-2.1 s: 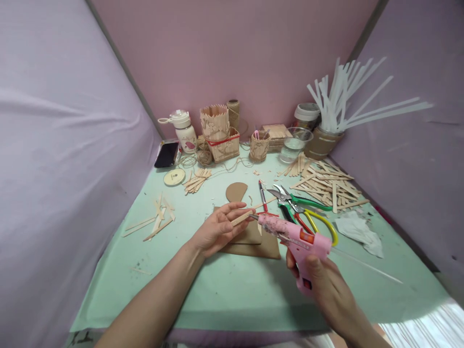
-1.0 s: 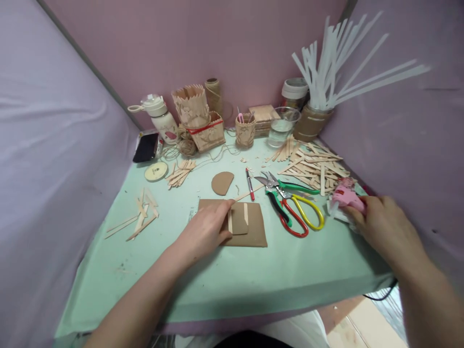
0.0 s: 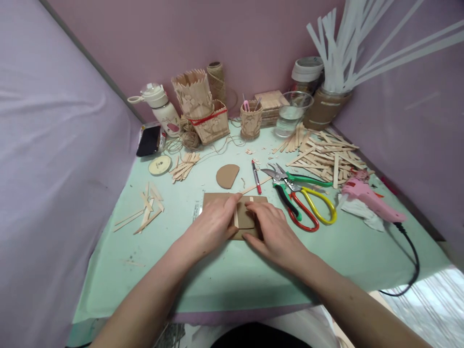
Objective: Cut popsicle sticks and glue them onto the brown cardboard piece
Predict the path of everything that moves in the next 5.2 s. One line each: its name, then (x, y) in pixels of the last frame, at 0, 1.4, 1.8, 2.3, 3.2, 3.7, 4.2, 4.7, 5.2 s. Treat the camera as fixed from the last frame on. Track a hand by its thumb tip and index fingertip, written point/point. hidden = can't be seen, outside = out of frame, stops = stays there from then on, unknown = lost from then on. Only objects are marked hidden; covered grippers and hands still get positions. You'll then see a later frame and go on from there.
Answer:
short cut popsicle stick: (236, 217) (220, 239) (219, 245) (222, 240) (224, 240) (224, 244) (226, 238) (225, 242) (224, 244)
small rounded brown cardboard piece: (242, 217) (238, 219) (234, 222) (234, 221) (234, 222) (236, 225) (237, 223) (237, 225) (236, 230)
left hand: (233, 225)/(244, 197) (230, 235)/(231, 198) (230, 235)/(234, 206) (230, 232)/(234, 207) (228, 232)/(233, 206) (230, 229)/(241, 217) (234, 236)/(243, 221) (232, 236)/(242, 223) (231, 234)/(238, 220)
right hand: (249, 232)/(244, 211) (232, 205)/(230, 188) (235, 233)/(230, 207) (236, 229)/(231, 205) (236, 231)/(234, 205) (249, 210)/(244, 200) (250, 208)/(243, 204) (255, 210)/(245, 198) (257, 217)/(246, 203)

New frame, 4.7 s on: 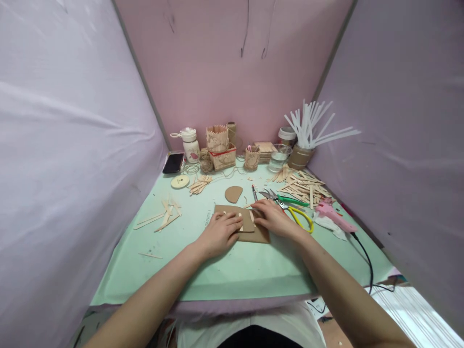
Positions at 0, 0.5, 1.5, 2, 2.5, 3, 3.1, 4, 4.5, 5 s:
short cut popsicle stick: (252, 216) (254, 219) (261, 215) (252, 229) (250, 232) (254, 242) (253, 242) (251, 242) (243, 228) (239, 222)
left hand: (239, 235)/(246, 226) (239, 233)/(244, 222) (238, 228)/(238, 215) (255, 231)/(251, 230) (252, 232)/(251, 233) (259, 242)/(254, 243) (260, 243)/(255, 245) (257, 239)/(255, 240) (246, 224)/(246, 226) (240, 216)/(238, 220)
right hand: (256, 218)/(249, 208) (257, 224)/(249, 213) (266, 205)/(266, 207) (260, 209)/(261, 213) (258, 222)/(252, 222) (253, 233)/(254, 234) (253, 234)/(255, 236) (254, 229)/(255, 235) (295, 216)/(292, 224) (283, 233)/(277, 228)

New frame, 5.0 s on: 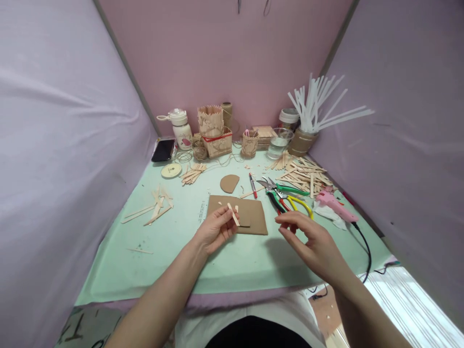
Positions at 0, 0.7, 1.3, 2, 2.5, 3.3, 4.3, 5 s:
short cut popsicle stick: (233, 215) (224, 206) (223, 210) (226, 219) (226, 219) (230, 218) (231, 221) (237, 221)
green and black pruning shears: (275, 190) (274, 190) (253, 222) (242, 238) (243, 239) (262, 232) (248, 240) (253, 241)
left hand: (234, 208)/(233, 212) (227, 203)/(220, 206) (229, 208)/(227, 209) (230, 218)/(233, 219) (231, 221)/(234, 221) (232, 218)/(233, 218) (235, 222)/(234, 221) (236, 219)/(235, 218)
right hand: (282, 226)/(275, 221) (274, 204)/(286, 181) (258, 248)/(256, 212) (255, 262)/(247, 224) (254, 265)/(246, 228) (266, 258)/(256, 224) (258, 267)/(246, 235) (260, 266)/(247, 240)

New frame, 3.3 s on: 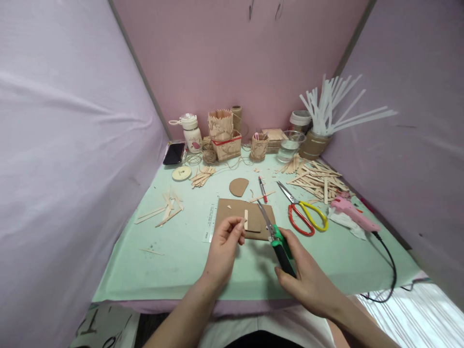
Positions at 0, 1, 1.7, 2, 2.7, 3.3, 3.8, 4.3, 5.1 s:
short cut popsicle stick: (241, 222) (242, 225) (248, 226) (244, 223) (244, 227) (246, 231) (246, 235) (245, 239) (251, 233)
green and black pruning shears: (276, 239) (260, 246) (266, 248) (263, 250) (261, 254) (274, 244) (274, 254) (275, 259) (298, 212)
left hand: (243, 222)/(244, 222) (247, 227)/(245, 226) (248, 224)/(246, 223) (246, 225)/(246, 225) (249, 227)/(246, 226) (248, 224)/(246, 225) (249, 236)/(251, 234) (250, 240)/(254, 239) (254, 232)/(255, 231)
right hand: (279, 266)/(268, 230) (270, 275)/(257, 241) (273, 274)/(258, 246) (271, 279)/(257, 242) (267, 278)/(256, 254) (276, 271)/(266, 235) (291, 282)/(271, 250) (293, 286)/(273, 257) (297, 233)/(295, 212)

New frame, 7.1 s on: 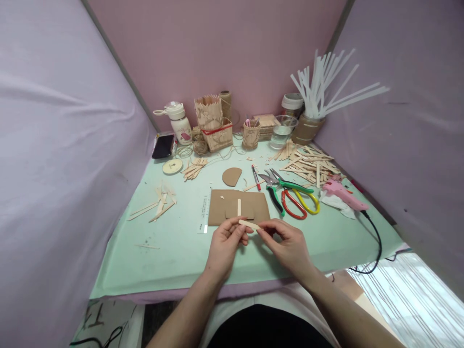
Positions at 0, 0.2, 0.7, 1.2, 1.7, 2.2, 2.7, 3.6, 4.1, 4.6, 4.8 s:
short cut popsicle stick: (249, 224) (255, 217) (245, 208) stops
left hand: (245, 223)/(245, 216) (230, 219)/(232, 209) (242, 234)/(237, 215) (244, 233)/(238, 214) (244, 234)/(237, 214) (244, 234)/(236, 214) (243, 234)/(237, 214) (246, 235)/(243, 212) (245, 235)/(243, 212) (241, 235)/(235, 202) (237, 234)/(230, 201)
right hand: (260, 228)/(259, 230) (263, 221)/(262, 224) (246, 215)/(252, 220) (247, 217)/(236, 200) (246, 221)/(237, 198) (245, 220)/(238, 193) (245, 220)/(238, 194) (244, 220)/(240, 195) (246, 219)/(243, 189) stops

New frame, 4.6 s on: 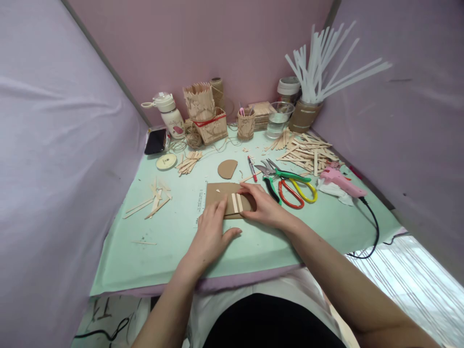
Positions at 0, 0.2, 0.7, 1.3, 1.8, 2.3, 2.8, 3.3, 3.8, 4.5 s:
short cut popsicle stick: (239, 203) (239, 203) (240, 202) (237, 211) (231, 210) (231, 213) (234, 220) (238, 230) (217, 218) (217, 219)
green and black pruning shears: (274, 174) (274, 174) (274, 174) (274, 174) (274, 175) (283, 182) (245, 206) (262, 200) (244, 230) (243, 235)
left hand: (237, 227)/(230, 195) (233, 226)/(225, 194) (233, 222)/(225, 196) (237, 200)/(238, 201) (232, 202)/(233, 203) (231, 203)/(231, 205) (253, 221)/(252, 226) (246, 233)/(249, 239) (225, 215)/(225, 217) (223, 217)/(222, 216)
right hand: (244, 211)/(237, 184) (245, 211)/(237, 184) (245, 212)/(237, 183) (242, 221)/(237, 187) (264, 196)/(283, 166) (282, 195)/(273, 181) (252, 226)/(238, 213) (255, 222)/(247, 200) (256, 251)/(239, 216) (254, 255)/(238, 222)

